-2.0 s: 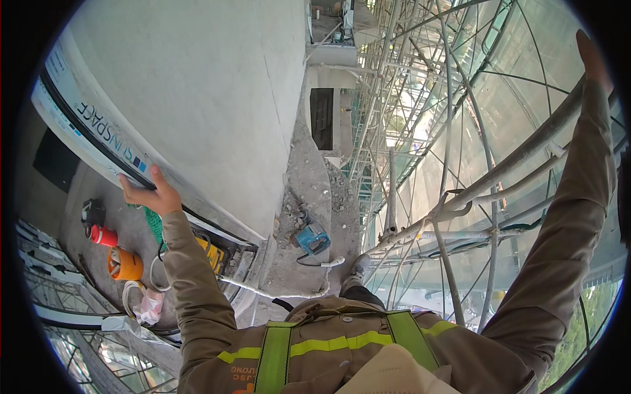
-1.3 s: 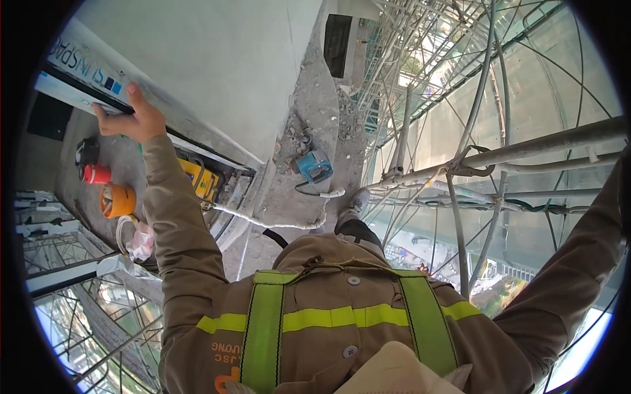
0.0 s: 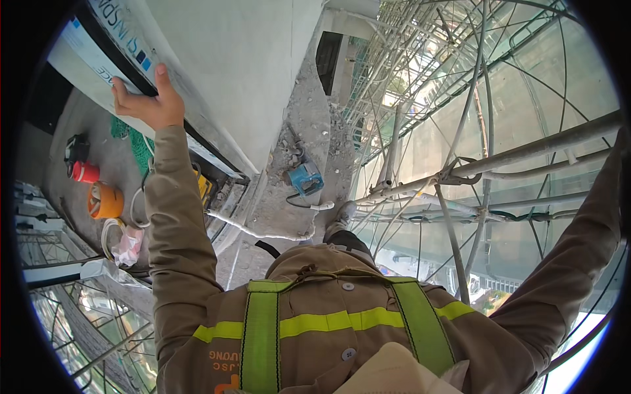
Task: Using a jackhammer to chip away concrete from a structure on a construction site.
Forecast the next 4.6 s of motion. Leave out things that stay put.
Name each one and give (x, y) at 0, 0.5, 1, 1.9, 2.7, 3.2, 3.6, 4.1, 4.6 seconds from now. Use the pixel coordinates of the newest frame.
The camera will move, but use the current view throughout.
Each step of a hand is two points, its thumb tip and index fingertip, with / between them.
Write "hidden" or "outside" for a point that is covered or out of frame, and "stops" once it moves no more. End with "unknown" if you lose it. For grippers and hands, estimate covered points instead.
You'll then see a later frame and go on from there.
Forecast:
blue and gray jackhammer: (304, 177) (304, 177) (304, 177) (304, 177) (304, 175) (319, 135) (311, 126) (332, 159) (339, 161)
left hand: (167, 65)/(115, 82) (160, 65)/(110, 83) (144, 74)/(100, 100) (108, 71)/(88, 79) (143, 83)/(121, 87) (124, 80)/(100, 85) (87, 114)/(64, 136) (81, 114)/(66, 135) (300, 202)/(300, 192)

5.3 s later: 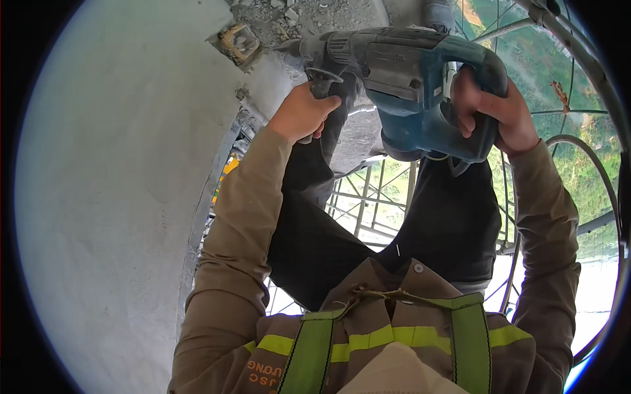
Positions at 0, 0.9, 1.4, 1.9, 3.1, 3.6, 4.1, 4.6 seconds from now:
blue and gray jackhammer: (404, 84) (292, 16) (219, 41) (237, 45) (340, 79) (294, 57) (259, 88) (281, 111)
left hand: (340, 102)/(331, 105) (298, 50)/(296, 55) (294, 71)/(290, 73) (291, 88)/(287, 90) (302, 99)/(297, 100) (279, 82)/(275, 84) (281, 115)/(280, 116) (305, 104)/(299, 102)
right hand: (463, 91)/(466, 91) outside outside (280, 26)/(283, 12) (407, 34)/(409, 35) outside (283, 127)/(273, 92) (292, 171)/(277, 153)

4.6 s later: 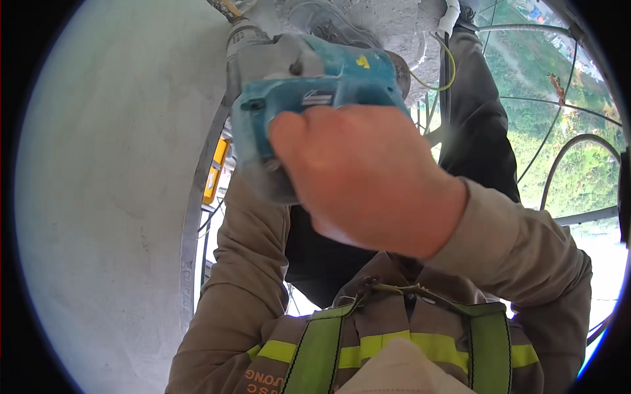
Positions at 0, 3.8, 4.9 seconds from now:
blue and gray jackhammer: (306, 79) (416, 36) (404, 13)
left hand: (313, 73)/(305, 70) (333, 50)/(322, 47) (349, 52)/(337, 43)

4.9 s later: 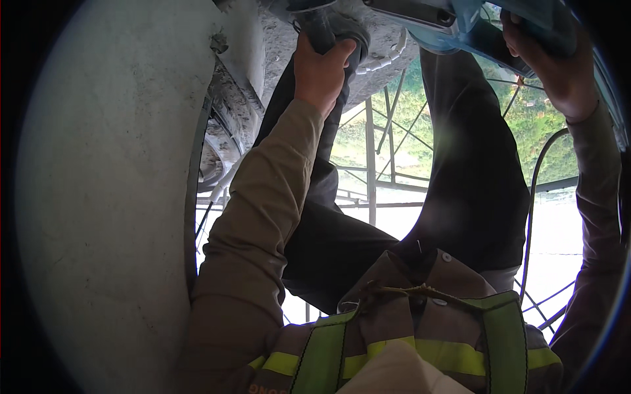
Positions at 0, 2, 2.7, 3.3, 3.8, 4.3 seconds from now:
blue and gray jackhammer: (444, 18) (295, 106) (323, 89) (348, 84) (363, 73) (371, 39)
left hand: (352, 44)/(336, 33) (260, 58)/(260, 67) (303, 39)/(289, 54) (312, 50)/(299, 54) (316, 63)/(301, 55) (294, 22)/(274, 13)
right hand: (512, 38)/outside (327, 183)/(330, 177) (356, 153)/(356, 148) (389, 143)/(382, 136) (422, 143)/(417, 130) (425, 64)/(417, 67)

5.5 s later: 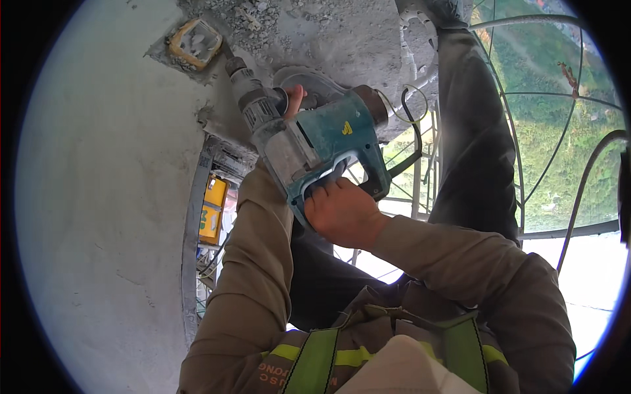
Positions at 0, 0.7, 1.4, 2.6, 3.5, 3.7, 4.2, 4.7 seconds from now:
blue and gray jackhammer: (311, 141) (321, 137) (344, 115) (372, 89) (362, 107) (369, 92) (336, 127) (411, 120)
left hand: (296, 82)/(302, 103) (313, 77)/(317, 80) (327, 85)/(318, 81) (296, 121)/(286, 122) (268, 140)/(255, 137) (278, 132)/(269, 130) (249, 150)/(236, 141) (302, 151)/(283, 136)
right hand: (324, 212)/(325, 206) (334, 200)/(337, 197) (387, 192)/(382, 182) (434, 85)/(434, 82) (447, 138)/(443, 117) (456, 124)/(451, 101) (446, 173)/(447, 138) (494, 147)/(489, 143)

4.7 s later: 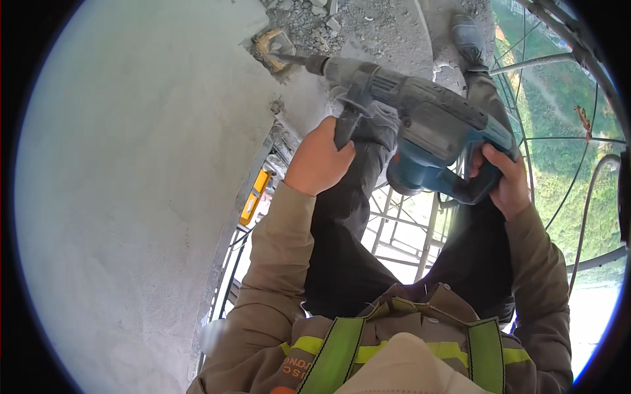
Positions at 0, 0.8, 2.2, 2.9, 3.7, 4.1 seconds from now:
blue and gray jackhammer: (429, 128) (385, 104) (356, 107) (372, 85) (378, 91) (363, 94)
left hand: (351, 143)/(337, 132) (320, 118)/(307, 110) (279, 120)/(275, 113) (298, 109)/(287, 104) (300, 119)/(288, 107) (280, 114)/(274, 107)
right hand: (485, 149)/(483, 148) (433, 106)/(433, 108) (403, 150)/(414, 145) (447, 110)/(451, 106) (434, 108)/(435, 112) (429, 112)/(431, 122)

